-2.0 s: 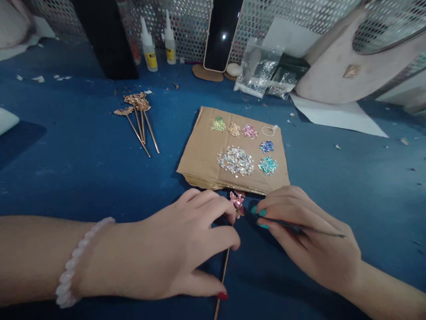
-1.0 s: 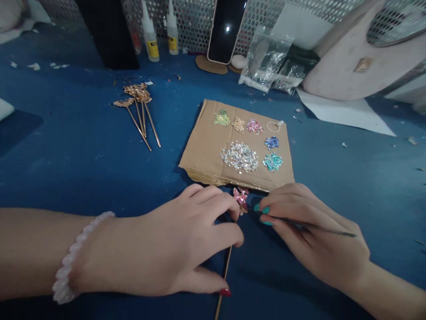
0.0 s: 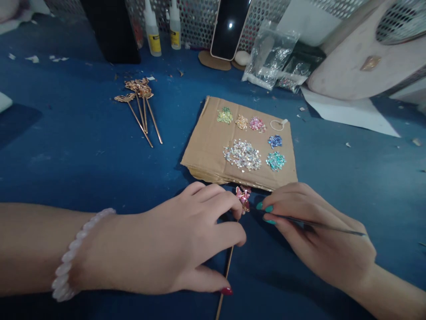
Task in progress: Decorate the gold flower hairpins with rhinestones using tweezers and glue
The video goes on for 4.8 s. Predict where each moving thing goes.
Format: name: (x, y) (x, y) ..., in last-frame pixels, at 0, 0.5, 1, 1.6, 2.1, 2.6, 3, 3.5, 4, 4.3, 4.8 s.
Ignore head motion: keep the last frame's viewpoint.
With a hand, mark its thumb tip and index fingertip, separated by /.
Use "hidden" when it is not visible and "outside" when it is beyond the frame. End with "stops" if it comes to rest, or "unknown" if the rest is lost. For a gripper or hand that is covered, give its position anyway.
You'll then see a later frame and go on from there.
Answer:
gold hairpin with pink flower: (244, 199) (243, 200) (243, 200) (244, 201) (243, 204) (246, 202) (247, 200) (244, 200) (242, 206) (247, 209) (240, 204)
metal tweezers: (310, 223) (311, 223) (313, 225) (302, 219) (317, 195) (319, 210) (314, 200) (314, 190) (322, 190) (322, 198) (321, 205)
left hand: (226, 282)/(236, 244) (227, 280)/(237, 242) (227, 282)/(237, 242) (228, 290)/(236, 242) (226, 282)/(242, 235) (222, 281)/(250, 210) (221, 281)/(249, 204) (216, 287)/(248, 203) (219, 249)/(247, 191) (224, 236)/(253, 219) (220, 241)/(224, 233)
right hand: (268, 211)/(264, 218) (270, 211)/(265, 219) (270, 211)/(267, 219) (276, 210)/(271, 220) (293, 199)/(288, 201) (288, 208)/(285, 203) (288, 196)/(282, 202) (288, 188)/(285, 193) (302, 187)/(291, 188) (297, 196)/(288, 193) (301, 209)/(287, 208)

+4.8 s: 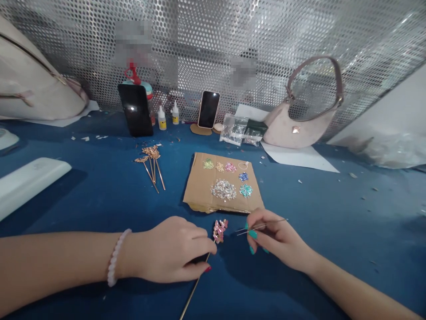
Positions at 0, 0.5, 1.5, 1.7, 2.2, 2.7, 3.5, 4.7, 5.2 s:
metal tweezers: (262, 226) (260, 237) (253, 236) (254, 235) (253, 235) (254, 235) (254, 235) (247, 227) (247, 227)
left hand: (206, 263)/(210, 257) (210, 267)/(211, 254) stops
right hand: (250, 229)/(249, 231) (243, 239)/(240, 233) (239, 235)/(241, 244) (239, 237)/(240, 245) (239, 234)/(240, 243) (239, 235)/(240, 242) (238, 236)/(240, 245) (233, 229)/(236, 238) (233, 230)/(236, 238)

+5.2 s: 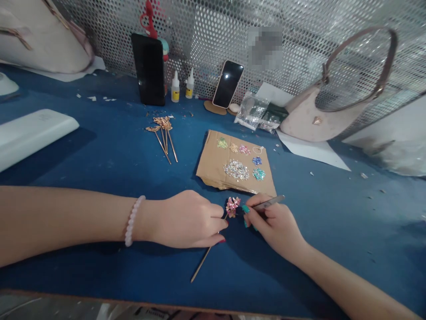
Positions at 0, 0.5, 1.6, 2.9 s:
metal tweezers: (262, 205) (263, 205) (264, 204) (268, 136)
right hand: (246, 206)/(248, 215) (246, 207)/(249, 221) (249, 206)/(249, 215) (261, 140)/(259, 137)

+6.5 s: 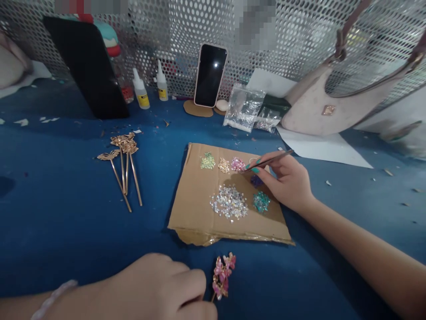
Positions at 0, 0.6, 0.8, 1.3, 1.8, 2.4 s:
metal tweezers: (266, 162) (289, 250) (280, 265) (280, 272) (278, 270) (277, 269)
right hand: (256, 168)/(256, 163) (272, 249)/(275, 252) (263, 265)/(266, 272) (266, 270)/(265, 281) (264, 269)/(264, 278) (260, 269)/(262, 276)

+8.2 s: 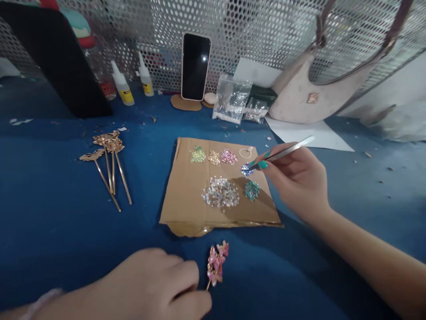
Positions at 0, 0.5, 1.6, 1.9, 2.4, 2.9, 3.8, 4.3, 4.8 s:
gold hairpin with pink flower: (216, 264) (216, 267) (195, 262) (197, 284) (196, 279) (197, 279) (196, 279) (194, 278) (197, 274)
metal tweezers: (281, 154) (271, 265) (260, 263) (260, 267) (257, 262) (252, 259) (248, 255) (248, 256) (250, 278)
left hand: (201, 306)/(195, 309) outside/(202, 307) outside (186, 300)/(197, 286) (188, 292)/(196, 277) (192, 296)/(197, 276) (192, 296)/(197, 278) (195, 291)/(207, 260) (195, 284)/(209, 256)
right hand: (259, 163)/(269, 157) (252, 267)/(256, 269) (243, 265)/(241, 268) (244, 267)/(242, 272) (242, 263)/(238, 266) (241, 263)/(236, 262) (239, 262)/(233, 264) (240, 260)/(234, 263) (237, 275)/(234, 284)

